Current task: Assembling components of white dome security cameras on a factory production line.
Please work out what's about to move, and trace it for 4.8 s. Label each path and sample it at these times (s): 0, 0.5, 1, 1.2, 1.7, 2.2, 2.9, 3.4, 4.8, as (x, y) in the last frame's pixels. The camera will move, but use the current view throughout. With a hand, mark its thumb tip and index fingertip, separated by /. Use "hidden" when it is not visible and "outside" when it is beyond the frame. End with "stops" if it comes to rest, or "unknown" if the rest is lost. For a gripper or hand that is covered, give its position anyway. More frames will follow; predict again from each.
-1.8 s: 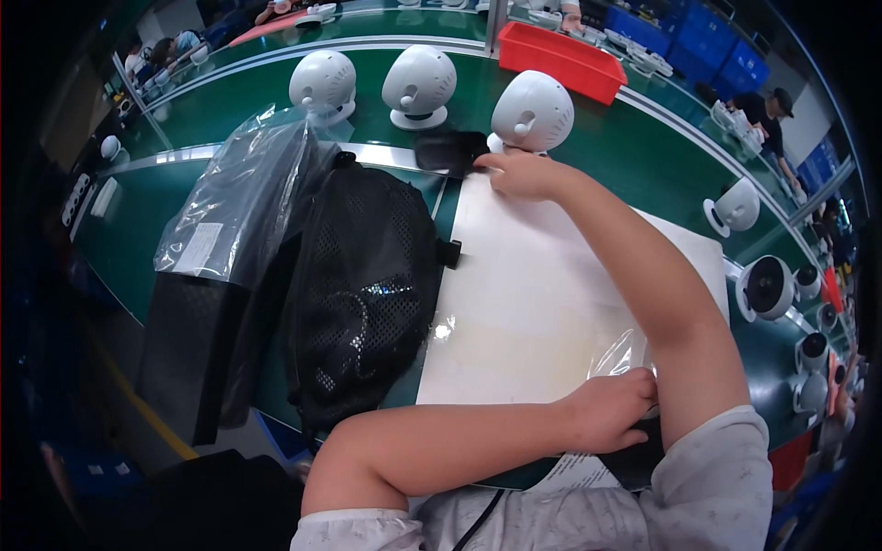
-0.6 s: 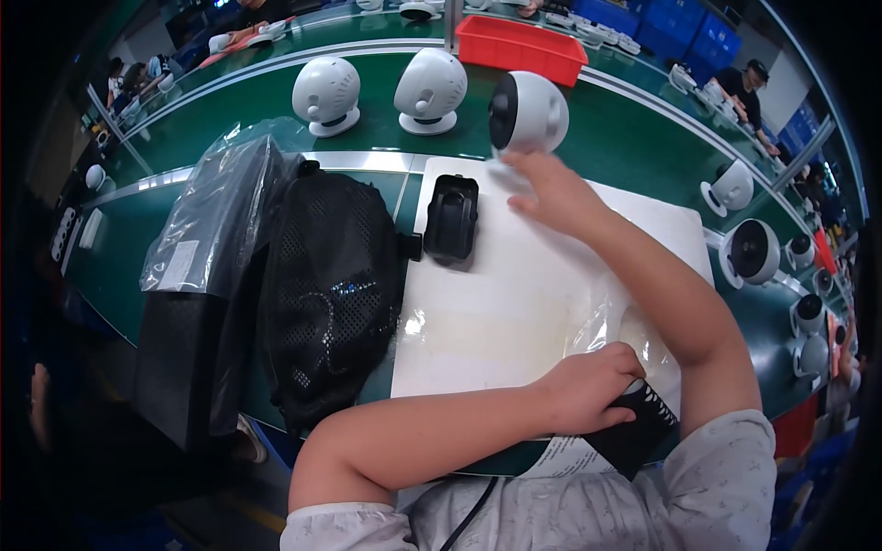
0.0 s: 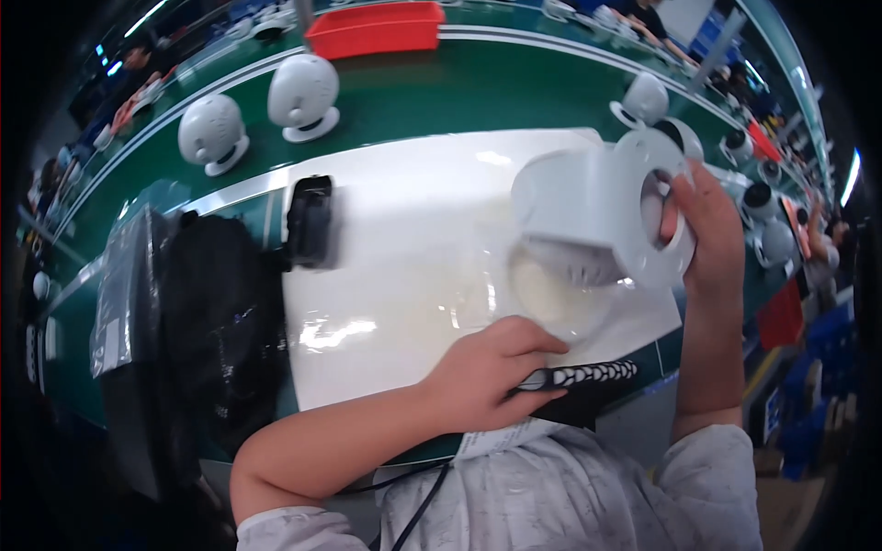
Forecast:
white dome camera: (601, 211) (595, 273) (595, 273) (595, 273) (595, 273) (595, 273) (591, 280) stops
left hand: (550, 394)/(544, 375) (543, 403)/(543, 390) (537, 395)/(525, 385) (535, 389)/(519, 385) (526, 388)/(517, 384) (534, 385)/(523, 383) (527, 387)/(551, 374) (523, 390)/(548, 369) (535, 383)/(548, 366)
right hand: (678, 176)/(651, 169) (661, 361)/(656, 309) (611, 383)/(624, 361) (628, 377)/(636, 357) (621, 369)/(641, 350) (610, 384)/(631, 375) (663, 257)/(710, 169) (669, 275)/(731, 195) (602, 366)/(609, 332)

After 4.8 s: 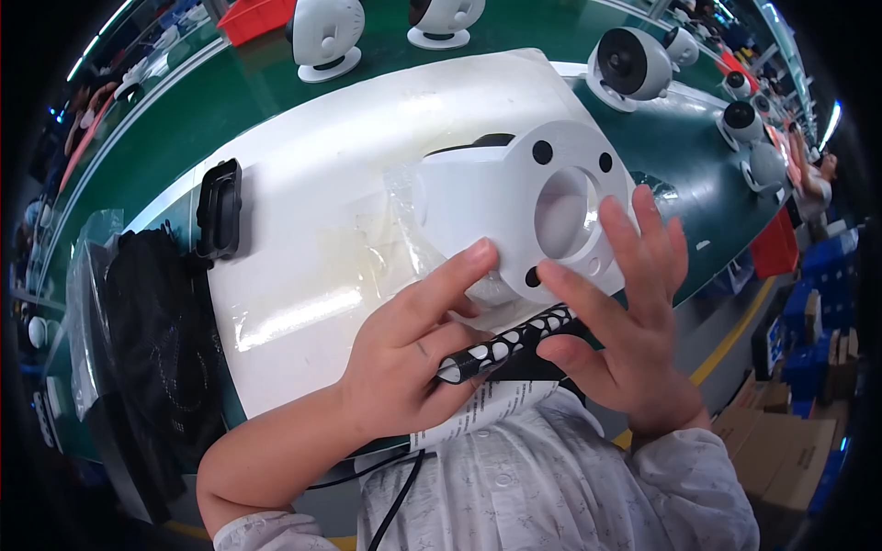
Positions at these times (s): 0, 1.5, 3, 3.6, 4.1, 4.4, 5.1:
white dome camera: (524, 214) (538, 206) outside (591, 7) stops
white dome camera: (444, 17) (444, 17) (444, 17) (444, 17) outside (647, 50) (657, 79)
white dome camera: (327, 34) (327, 34) (327, 34) (327, 34) (327, 34) (327, 34) outside
white dome camera: (630, 67) (630, 67) (630, 67) (630, 67) (630, 67) (705, 119) (709, 132)
left hand: (474, 352)/(482, 333) (470, 348)/(472, 335) (481, 369)/(481, 340) stops
right hand: (547, 332)/(556, 284) (595, 284)/(599, 269) (376, 82)/(365, 78) (541, 54)/(547, 42) (578, 75)/(577, 67) (618, 115)/(622, 106) (542, 37)/(543, 30)

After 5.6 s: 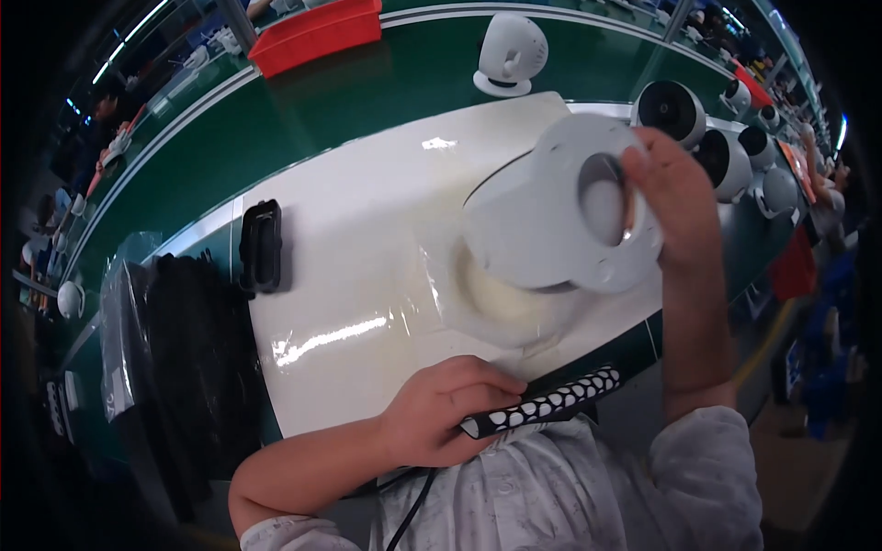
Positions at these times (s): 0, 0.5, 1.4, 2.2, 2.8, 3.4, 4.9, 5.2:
black adhesive pad sheet: (543, 405) (520, 389) (513, 375) (521, 382) (528, 388) (528, 386) (525, 391) (528, 384)
white dome camera: (568, 207) (530, 249) (530, 249) (530, 249) (532, 271) (527, 274) (537, 259) (535, 260)
left hand: (496, 423)/(509, 397) (493, 396)/(491, 359) (483, 386)/(466, 383) (492, 392)/(477, 388) (487, 398)/(497, 382) (485, 399)/(499, 378) (510, 398)/(511, 378) (500, 392)/(507, 375)
right hand: (625, 151)/(597, 145) (563, 401)/(595, 352) (572, 357)/(593, 348) (563, 394)/(611, 375) (597, 205)/(598, 83) (549, 240)/(525, 132) (570, 382)/(580, 338) (600, 335)/(613, 332)

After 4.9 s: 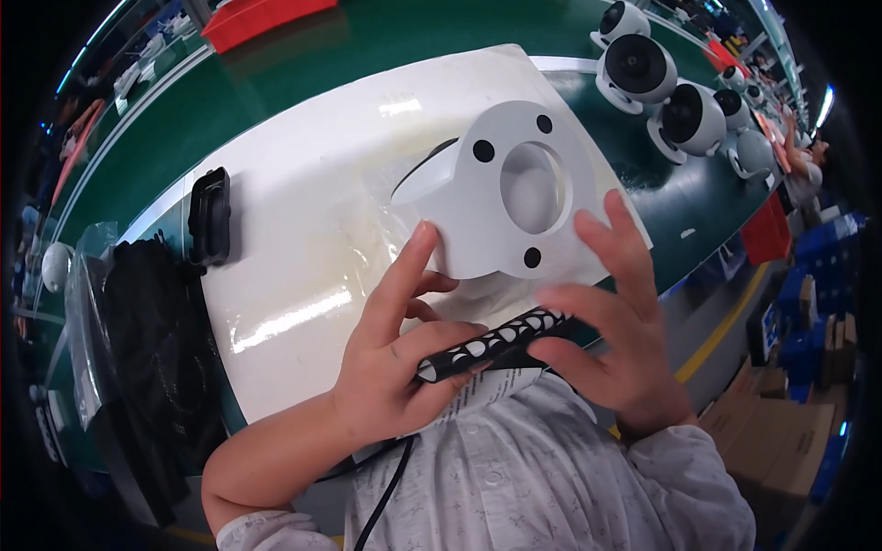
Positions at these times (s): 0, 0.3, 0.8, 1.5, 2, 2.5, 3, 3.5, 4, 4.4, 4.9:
black adhesive pad sheet: (493, 346) (497, 338) (497, 335) (504, 333) (495, 331) (499, 335) (508, 336) (475, 348) (479, 351) (485, 355) (502, 363)
white dome camera: (635, 72) (635, 72) (635, 72) (635, 72) (635, 72) (599, 79) (500, 210) (493, 200) stops
white dome camera: (496, 193) (493, 195) (491, 197) outside stops
left hand: (478, 355)/(477, 331) (466, 350)/(472, 328) (453, 346)/(459, 322) (475, 353)/(474, 318) (464, 349)/(464, 318) (463, 351)/(463, 313) (468, 361)/(472, 331) (469, 359)/(467, 338) (478, 367)/(455, 359) (474, 369)/(455, 356) (454, 389)/(478, 355)
right hand: (544, 332)/(551, 279) (574, 279)/(588, 275) (576, 279)/(581, 233) (454, 45)/(445, 41) (494, 108)/(507, 82) (598, 92)/(610, 79) (517, 177)/(496, 136) (510, 352)/(516, 348) (517, 347)/(528, 348) (500, 370)/(513, 336) (512, 366)/(596, 196)

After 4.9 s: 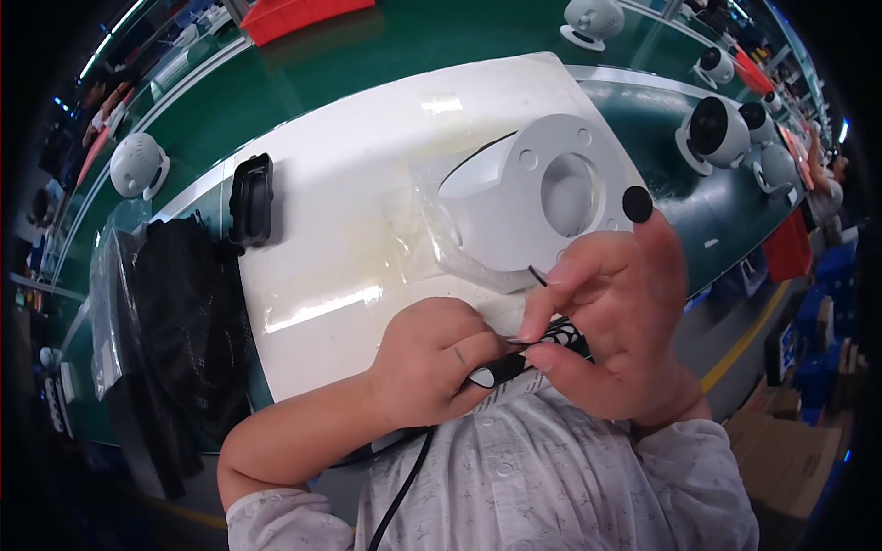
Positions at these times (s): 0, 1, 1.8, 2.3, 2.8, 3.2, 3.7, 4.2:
black adhesive pad sheet: (531, 355) (537, 332) (537, 334) (529, 334) (534, 334) (532, 329) (532, 329) (536, 323)
white dome camera: (535, 197) (533, 202) (523, 212) (530, 209) (533, 207) (527, 205) (528, 212) (505, 35)
left hand: (483, 379)/(510, 346) (491, 350)/(492, 329) (481, 354)/(489, 332) (485, 347)/(491, 328) (490, 345)/(496, 326) (481, 340)/(493, 326) (486, 335)/(486, 325) (505, 338)/(502, 308)
right hand: (545, 352)/(629, 197) (600, 192)/(638, 54) (555, 211)/(567, 89) (568, 267)/(575, 263) (567, 339)/(570, 285) (594, 274)/(606, 270) (602, 281)/(613, 240) (522, 88)/(514, 60)

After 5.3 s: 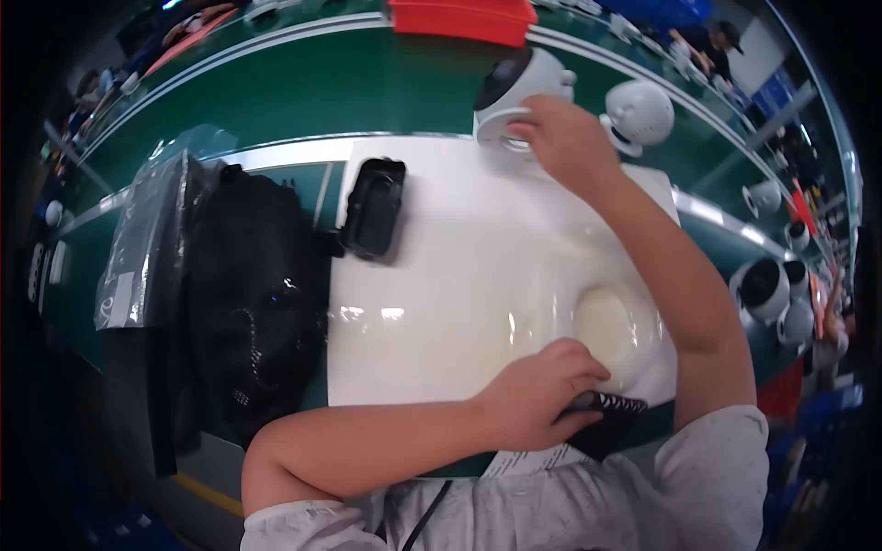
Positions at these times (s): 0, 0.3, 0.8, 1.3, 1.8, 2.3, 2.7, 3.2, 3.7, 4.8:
black adhesive pad sheet: (604, 416) (610, 438) (603, 429) (594, 424) (592, 416) (598, 420) stops
white dome camera: (522, 99) (663, 344) (639, 338) stops
left hand: (590, 415)/(596, 388) (571, 445)/(585, 427) (572, 435)/(584, 419) (562, 429)/(564, 415) (558, 424)/(566, 409) (561, 425)/(573, 413) (564, 428)/(577, 416) (547, 421)/(572, 410) (548, 425)/(573, 412) (562, 424)/(572, 412)
right hand: (516, 128)/(527, 114) (708, 307)/(698, 296) (617, 462)/(661, 411) (628, 430)/(649, 406) (641, 418)/(663, 405) (627, 430)/(657, 435) (649, 437)/(684, 429) (699, 319)/(749, 272) (696, 348)/(739, 322) (672, 334)/(697, 264)

